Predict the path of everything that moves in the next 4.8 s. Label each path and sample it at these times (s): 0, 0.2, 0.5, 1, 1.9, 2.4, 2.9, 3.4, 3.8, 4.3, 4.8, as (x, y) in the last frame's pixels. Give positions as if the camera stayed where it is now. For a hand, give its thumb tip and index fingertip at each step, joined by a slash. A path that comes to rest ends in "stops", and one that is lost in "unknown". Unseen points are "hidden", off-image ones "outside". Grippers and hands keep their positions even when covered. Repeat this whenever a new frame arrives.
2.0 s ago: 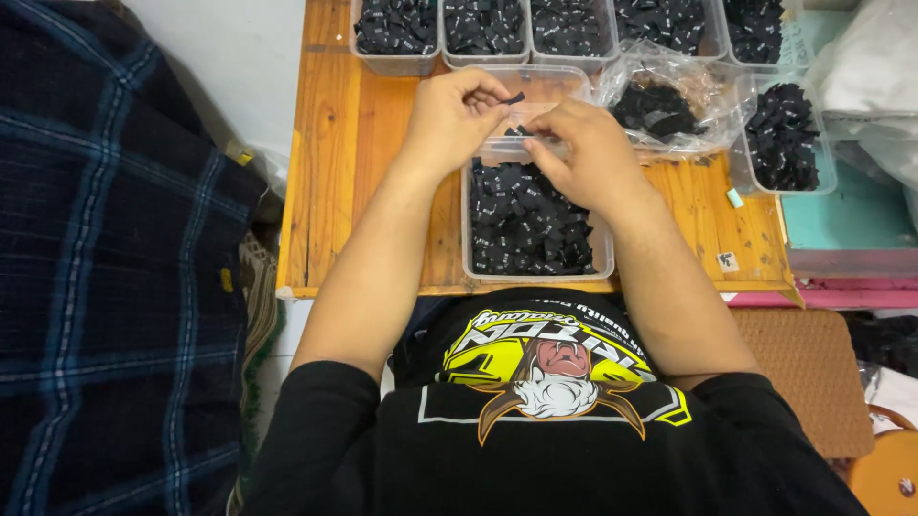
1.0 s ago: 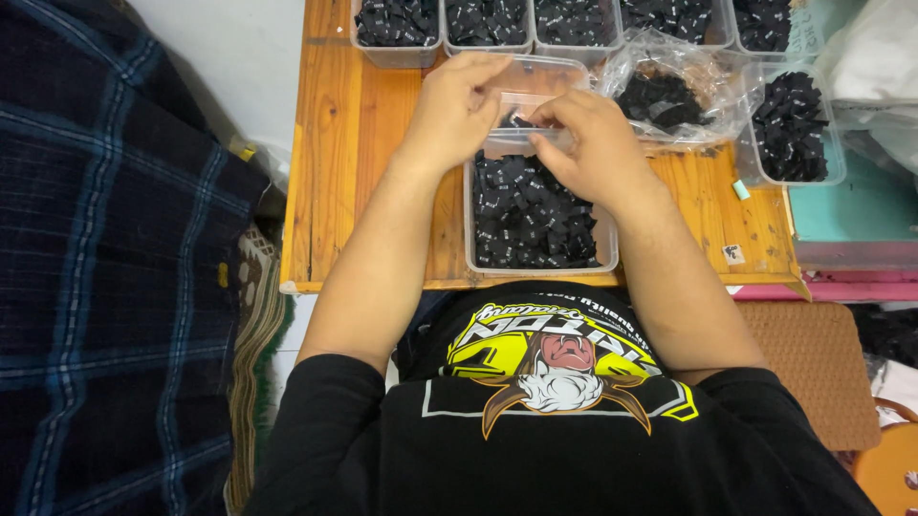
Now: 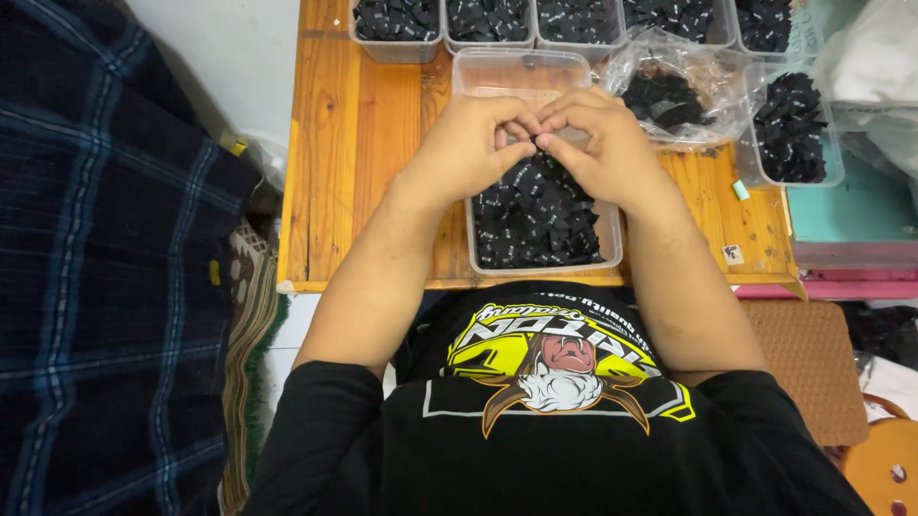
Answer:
small black fabric label: (535, 140) (535, 139) (543, 142) (530, 109) hidden hidden hidden hidden hidden hidden hidden
small black fabric label: hidden hidden hidden hidden (538, 153) (543, 142) (544, 151) (544, 148) (546, 141) (537, 106) (527, 97)
left hand: (532, 148)/(539, 140) (530, 149)/(542, 136) (536, 142)/(543, 139) (532, 115)/(533, 111) (538, 162)/(547, 136) (535, 145)/(534, 140) (536, 157)/(536, 148) (538, 160)/(548, 143) (540, 148)/(548, 138) (533, 103)/(540, 97) (518, 95)/(525, 88)
right hand: (538, 141)/(541, 136) (534, 155)/(542, 145) (544, 148)/(548, 146) (533, 185)/(542, 148) (543, 164)/(544, 160) (544, 171)/(552, 159) (549, 156)/(552, 153) (546, 151)/(555, 150) (548, 148)/(554, 149) (544, 160)/(550, 140) (533, 200)/(537, 174)

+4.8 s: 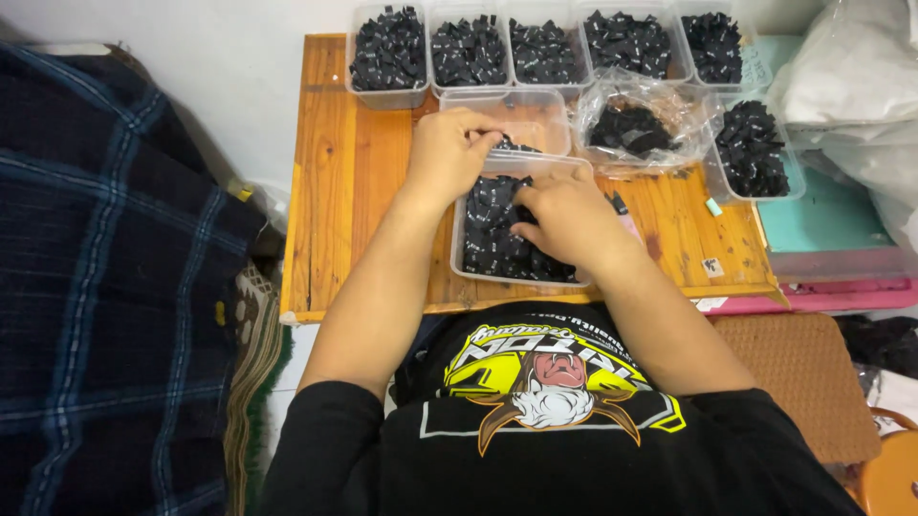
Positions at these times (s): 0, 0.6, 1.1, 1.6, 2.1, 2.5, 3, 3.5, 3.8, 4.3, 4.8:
small black fabric label: hidden hidden (516, 183) (514, 178) (516, 174) (507, 120) hidden hidden hidden hidden hidden
left hand: (497, 136)/(503, 129) (505, 168)/(510, 167) (510, 191)/(518, 181) (512, 189)/(521, 174) (512, 180)/(518, 168) (506, 129)/(509, 119) (497, 123)/(498, 119) (517, 157)/(524, 152) (507, 202)/(522, 181) (505, 203)/(515, 191) (511, 195)/(514, 184)
right hand: (518, 229)/(520, 205) (519, 207)/(527, 203) (523, 189)/(522, 186) (523, 184)/(522, 181) (511, 211)/(518, 192) (522, 220)/(527, 213) (518, 215)/(525, 210) (517, 209)/(524, 203) (515, 204)/(525, 199) (515, 200)/(521, 191) (517, 196)/(524, 183)

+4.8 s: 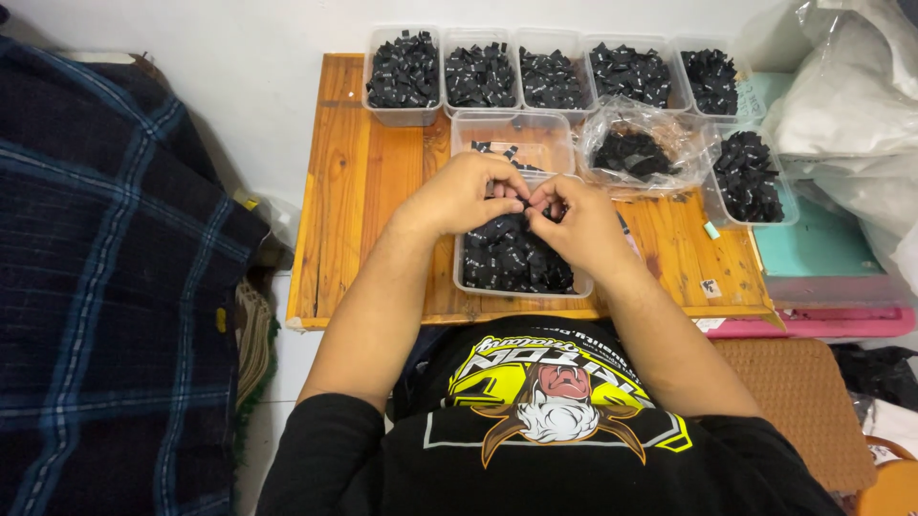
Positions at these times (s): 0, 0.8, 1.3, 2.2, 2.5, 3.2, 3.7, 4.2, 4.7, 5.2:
small black fabric label: (526, 205) (526, 187) (527, 192) (514, 136) hidden hidden hidden hidden hidden hidden
left hand: (521, 211)/(524, 201) (517, 184)/(523, 170) (522, 195)/(535, 180) (506, 136)/(511, 128) (502, 140)/(505, 123) (523, 196)/(530, 183) (518, 200)/(524, 190) (515, 198)/(526, 185) (513, 177)/(524, 177) (528, 201)/(534, 186)
right hand: (526, 213)/(532, 200) (538, 193)/(536, 185) (533, 196)/(535, 191) (522, 238)/(530, 233) (523, 234)/(527, 228) (528, 204)/(527, 194) (531, 201)/(530, 197) (524, 204)/(528, 192) (539, 197)/(539, 181) (537, 192)/(542, 175)

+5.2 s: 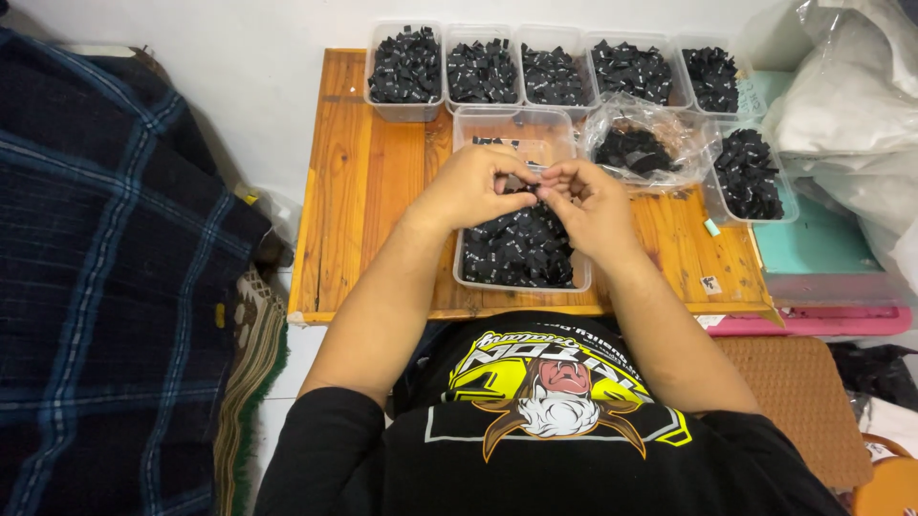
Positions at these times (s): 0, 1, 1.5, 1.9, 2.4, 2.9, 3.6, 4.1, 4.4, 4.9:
small black fabric label: (534, 189) (516, 139) hidden hidden hidden hidden hidden hidden hidden hidden
small black fabric label: hidden hidden hidden hidden (528, 198) (533, 195) (534, 186) (537, 175) (532, 171) (532, 134)
left hand: (533, 198)/(539, 183) (510, 143)/(513, 133) (504, 138)/(511, 133) (524, 166)/(519, 165) (518, 203)/(526, 182) (524, 197)/(530, 189) (524, 185)/(528, 181) (526, 177)/(528, 170) (520, 172)/(528, 162) (523, 135)/(532, 131)
right hand: (541, 190)/(546, 172) (523, 243)/(522, 212) (529, 234)/(532, 225) (529, 233)/(531, 226) (535, 208)/(535, 192) (535, 204)/(538, 178) (534, 197)/(537, 187) (540, 193)/(542, 186) (538, 183)/(543, 174) (536, 143)/(541, 134)

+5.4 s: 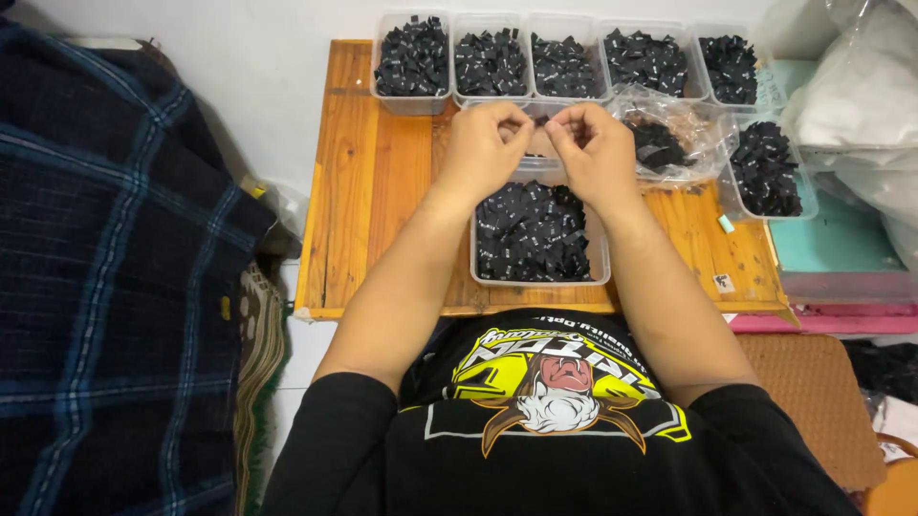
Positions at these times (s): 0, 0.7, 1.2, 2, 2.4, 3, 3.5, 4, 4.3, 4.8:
left hand: (531, 125)/(536, 123) (532, 140)/(547, 118) (514, 125)/(519, 116) (538, 175)/(547, 142) (519, 179)/(540, 163) (530, 202)/(533, 206) (514, 215)/(522, 214) (519, 216)/(528, 198) (521, 218)/(526, 200) (525, 193)/(530, 185)
right hand: (555, 125)/(555, 122) (543, 131)/(550, 126) (550, 128)/(553, 127) (712, 469)/outside (632, 461)/(625, 467) (520, 249)/(543, 254) (531, 227)/(537, 222) (534, 216)/(534, 202) (528, 216)/(533, 209) (532, 213)/(541, 204)

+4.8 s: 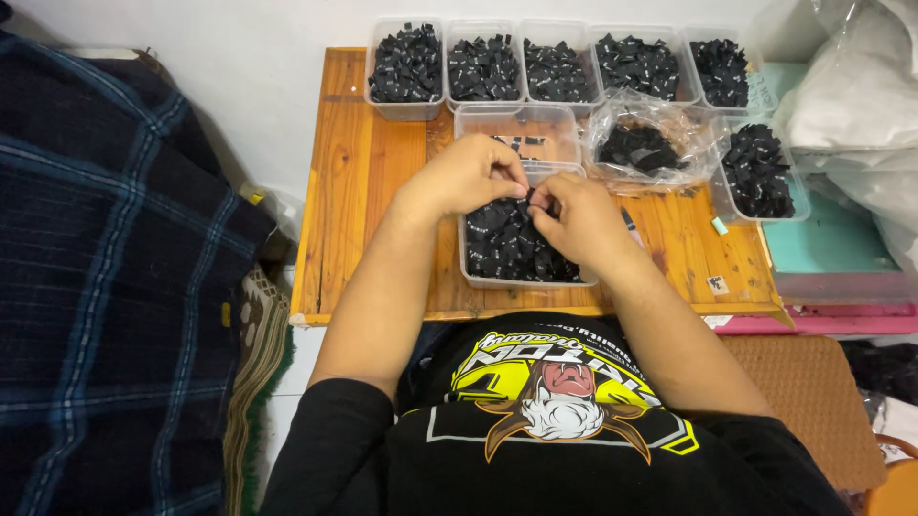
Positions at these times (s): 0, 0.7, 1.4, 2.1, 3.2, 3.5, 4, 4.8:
left hand: (522, 194)/(528, 186) (522, 194)/(532, 174) (528, 187)/(535, 177) (533, 184)/(534, 175) (517, 139)/(522, 122) (521, 174)/(530, 168) (527, 202)/(534, 192) (523, 159)/(524, 155)
right hand: (530, 214)/(538, 205) (535, 202)/(540, 195) (544, 192)/(541, 183) (535, 198)/(541, 170) (525, 218)/(525, 211) (531, 202)/(535, 202) (531, 207)/(539, 202) (524, 224)/(531, 215)

